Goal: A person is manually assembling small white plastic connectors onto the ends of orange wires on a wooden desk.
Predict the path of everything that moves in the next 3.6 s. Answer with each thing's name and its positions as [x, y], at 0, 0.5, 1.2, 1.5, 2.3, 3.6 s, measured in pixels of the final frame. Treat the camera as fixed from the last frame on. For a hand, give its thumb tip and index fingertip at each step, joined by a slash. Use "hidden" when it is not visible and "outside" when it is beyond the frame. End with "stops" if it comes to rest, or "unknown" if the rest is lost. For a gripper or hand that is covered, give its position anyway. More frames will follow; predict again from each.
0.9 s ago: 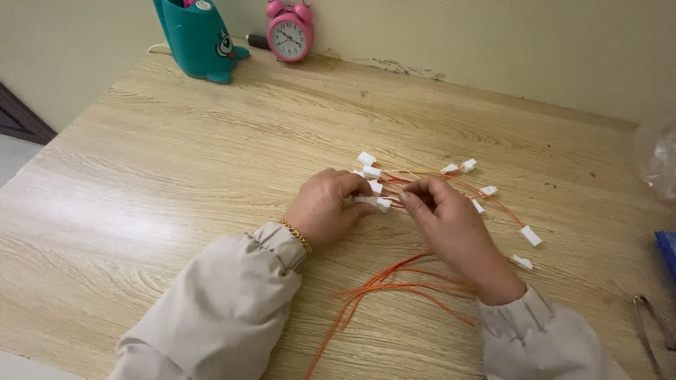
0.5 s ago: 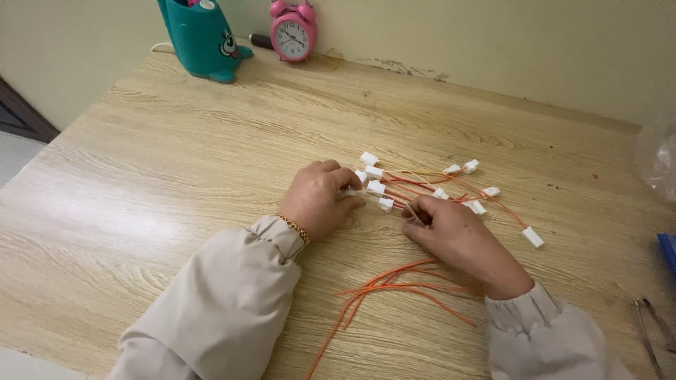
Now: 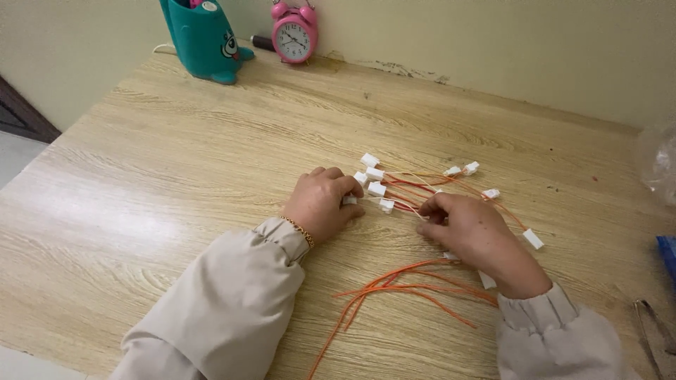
loose orange wire: hidden hidden [384, 286] [394, 272] [397, 237] [651, 187]
left hand: [361, 211]/[357, 196] [323, 177]/[318, 152] [307, 196]/[304, 173] [293, 177]/[297, 166] [362, 187]/[364, 186] [498, 245]/[501, 245]
right hand: [419, 228]/[423, 215] [383, 268]/[380, 258] [376, 294]/[386, 282] [384, 267]/[387, 263] [388, 243]/[386, 239] [671, 194]/[661, 192]

